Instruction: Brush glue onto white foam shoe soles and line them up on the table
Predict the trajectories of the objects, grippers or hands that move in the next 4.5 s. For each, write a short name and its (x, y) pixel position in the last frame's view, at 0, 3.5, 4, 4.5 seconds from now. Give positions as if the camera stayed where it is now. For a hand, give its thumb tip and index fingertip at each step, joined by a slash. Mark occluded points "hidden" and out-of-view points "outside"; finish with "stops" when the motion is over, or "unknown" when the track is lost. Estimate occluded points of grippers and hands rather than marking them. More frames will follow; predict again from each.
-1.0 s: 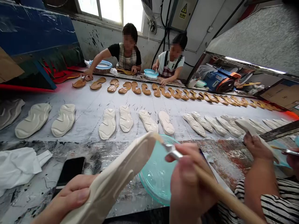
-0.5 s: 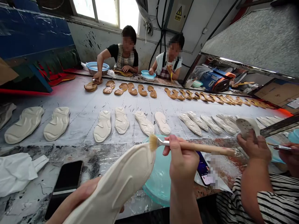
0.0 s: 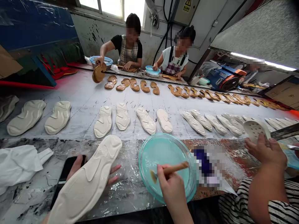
wooden-handled glue brush: (169, 170) (175, 206) (191, 197) (167, 169)
white foam shoe sole: (164, 121) (164, 121) (164, 121) (142, 117)
right hand: (156, 166)/(157, 177) (156, 194)/(144, 205) (171, 181)/(168, 177) (157, 166)/(157, 176)

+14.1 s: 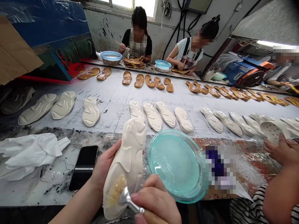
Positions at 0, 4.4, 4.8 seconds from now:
wooden-handled glue brush: (140, 210) (209, 181) (187, 170)
white foam shoe sole: (125, 167) (97, 107) (97, 107)
white foam shoe sole: (184, 119) (165, 113) (139, 123)
left hand: (125, 141)/(141, 149) (175, 111)/(171, 111) (140, 124)/(145, 122)
right hand: (148, 207)/(140, 197) (190, 170)/(191, 162) (175, 163)/(172, 166)

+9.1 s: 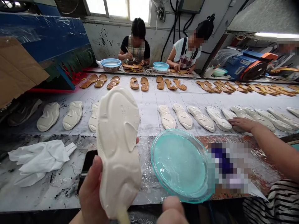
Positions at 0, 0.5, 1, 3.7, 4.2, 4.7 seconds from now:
wooden-handled glue brush: hidden hidden (141, 211) (255, 175) (206, 168) (190, 166)
white foam shoe sole: (119, 151) (123, 151) (125, 156) hidden hidden (72, 156)
left hand: (97, 159)/(119, 141) (112, 145)/(131, 139) (120, 141)/(137, 143) unknown

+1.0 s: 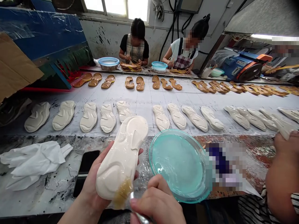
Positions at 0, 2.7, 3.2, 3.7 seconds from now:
wooden-handled glue brush: (139, 215) (254, 178) (205, 170) (188, 167)
white foam shoe sole: (122, 157) hidden hidden (67, 158)
right hand: (149, 201)/(145, 208) (200, 175)/(200, 182) unknown

